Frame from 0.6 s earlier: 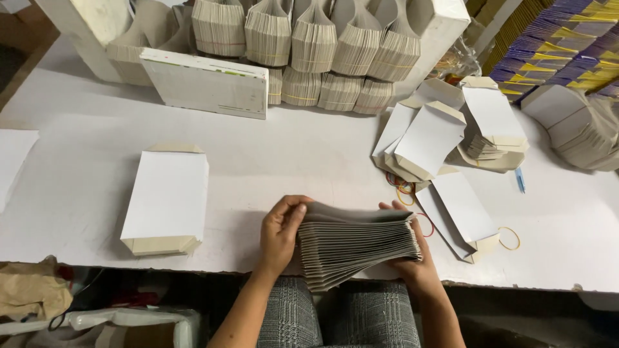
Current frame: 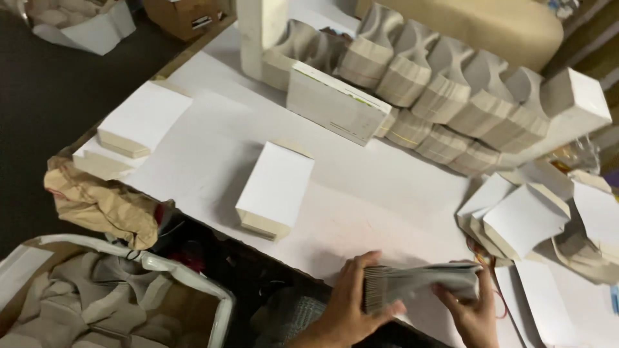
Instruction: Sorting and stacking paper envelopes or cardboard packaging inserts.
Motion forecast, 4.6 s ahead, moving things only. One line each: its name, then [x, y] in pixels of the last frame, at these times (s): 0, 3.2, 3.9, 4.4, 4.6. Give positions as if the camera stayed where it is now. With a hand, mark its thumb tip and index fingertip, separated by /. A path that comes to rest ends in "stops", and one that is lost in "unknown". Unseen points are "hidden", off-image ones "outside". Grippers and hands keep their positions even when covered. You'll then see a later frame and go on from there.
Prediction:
stack of grey-and-white paper envelopes: [421, 285] [403, 282] [413, 286] [415, 290] [424, 294]
left hand: [402, 322]/[374, 255] [367, 289]/[367, 243] [382, 314]/[361, 225] [381, 310]/[370, 228] [390, 315]/[384, 226]
right hand: [438, 288]/[458, 263] [428, 318]/[471, 257] outside/[521, 262] [498, 295]/[484, 251] [531, 299]/[476, 242]

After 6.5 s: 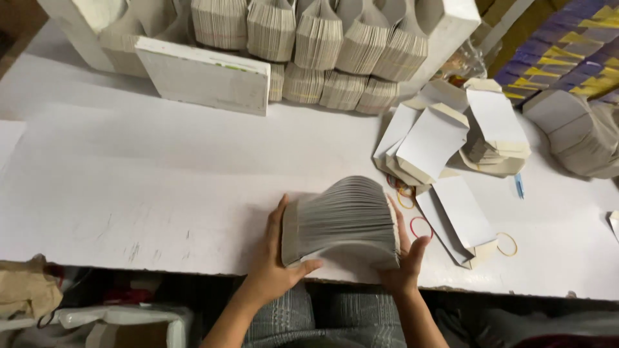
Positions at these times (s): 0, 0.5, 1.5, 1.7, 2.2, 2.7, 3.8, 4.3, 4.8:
stack of grey-and-white paper envelopes: [341, 224] [342, 248] [346, 249] [344, 244] [320, 229] [352, 209] [376, 207] stops
left hand: [327, 269]/[287, 200] [323, 274]/[301, 207] [330, 267]/[305, 234] [327, 267]/[303, 238] [301, 250]/[270, 224] [331, 262]/[304, 195] [341, 221]/[328, 177] [366, 258]/[334, 224] [362, 255]/[332, 224]
right hand: [438, 243]/[392, 203] [426, 234]/[376, 200] [424, 233]/[388, 210] [426, 215]/[387, 209] [385, 211]/[359, 187] [354, 129]/[326, 162] [345, 177]/[342, 152] [348, 192]/[352, 154] [346, 188]/[340, 162]

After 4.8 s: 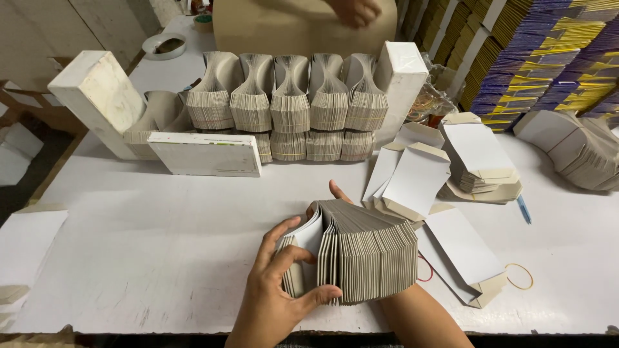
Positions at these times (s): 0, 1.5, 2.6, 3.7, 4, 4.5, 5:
stack of grey-and-white paper envelopes: [352, 249] [346, 253] [344, 257] stops
left hand: [338, 295]/[311, 267] [336, 299]/[305, 282] [343, 309]/[311, 285] [346, 305]/[316, 287] [348, 311]/[315, 286] [342, 304]/[310, 286] [350, 303]/[324, 285]
right hand: [322, 230]/[318, 206] [323, 238]/[314, 212] [321, 258]/[308, 224] [318, 242]/[309, 215] [328, 229]/[310, 208] [328, 229]/[309, 219] [333, 207]/[311, 208]

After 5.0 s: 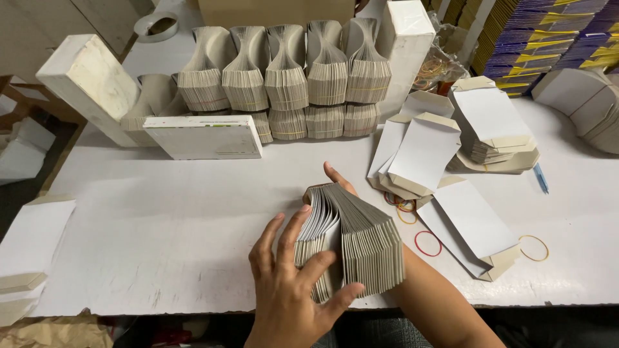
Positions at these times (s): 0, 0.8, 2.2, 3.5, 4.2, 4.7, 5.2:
stack of grey-and-white paper envelopes: [346, 240] [345, 238] [341, 239] [340, 240] [337, 239] [340, 237] [328, 239]
left hand: [352, 283]/[326, 265] [355, 286]/[322, 265] [358, 288]/[326, 267] [353, 284]/[334, 263] [362, 289]/[329, 266] [359, 281]/[332, 250] [369, 287]/[337, 276]
right hand: [337, 186]/[315, 188] [331, 178]/[312, 201] [325, 166]/[309, 203] [322, 164]/[304, 198] stops

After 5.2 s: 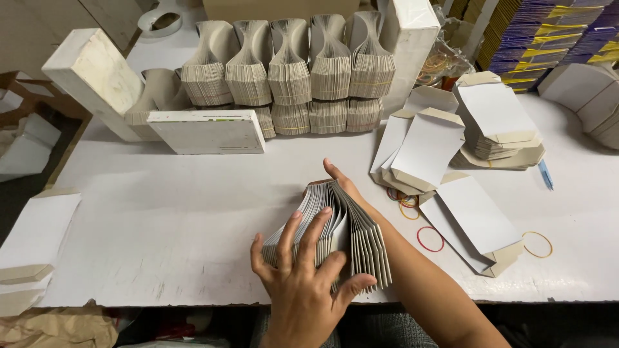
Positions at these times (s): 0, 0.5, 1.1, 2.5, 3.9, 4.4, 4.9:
stack of grey-and-white paper envelopes: [331, 234] [333, 234] [331, 235] [323, 235] [296, 209] [305, 226] [313, 239]
few white envelopes with beige flaps: [494, 109] [494, 109] [494, 109] [494, 109] [494, 109] [494, 109] [482, 113]
right hand: [326, 159]/[308, 195] [328, 161]/[307, 191] [326, 161]/[307, 196] [326, 162]/[306, 193] [356, 169]/[333, 179] [416, 129]/[428, 116] [468, 129]/[492, 124]

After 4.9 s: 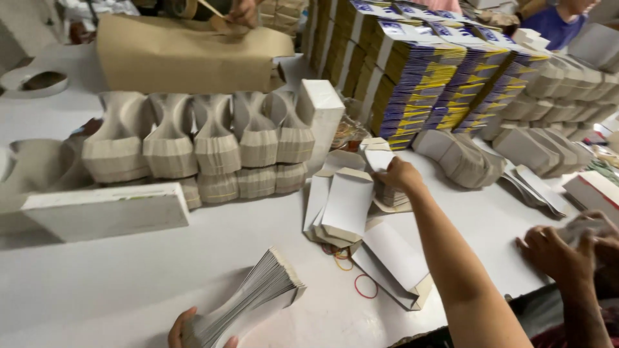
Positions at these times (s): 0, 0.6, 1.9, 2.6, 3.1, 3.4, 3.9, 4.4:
stack of grey-and-white paper envelopes: [246, 305] [217, 278] [257, 318] [265, 321] [264, 327] [264, 319] [265, 317] [270, 315]
few white envelopes with beige flaps: [383, 162] [243, 302] hidden hidden hidden hidden hidden hidden
left hand: [231, 335]/[191, 310] [197, 308]/[170, 283] outside/[173, 325] outside/[210, 308] outside/[192, 311] outside/[194, 308] outside/[199, 306] outside/[208, 298]
right hand: [374, 175]/[391, 170] [265, 334]/[240, 333] [332, 293]/[293, 256] [347, 315]/[305, 263] [343, 310]/[301, 262] [338, 324]/[309, 262] [300, 340]/[309, 259] [303, 335]/[310, 258]

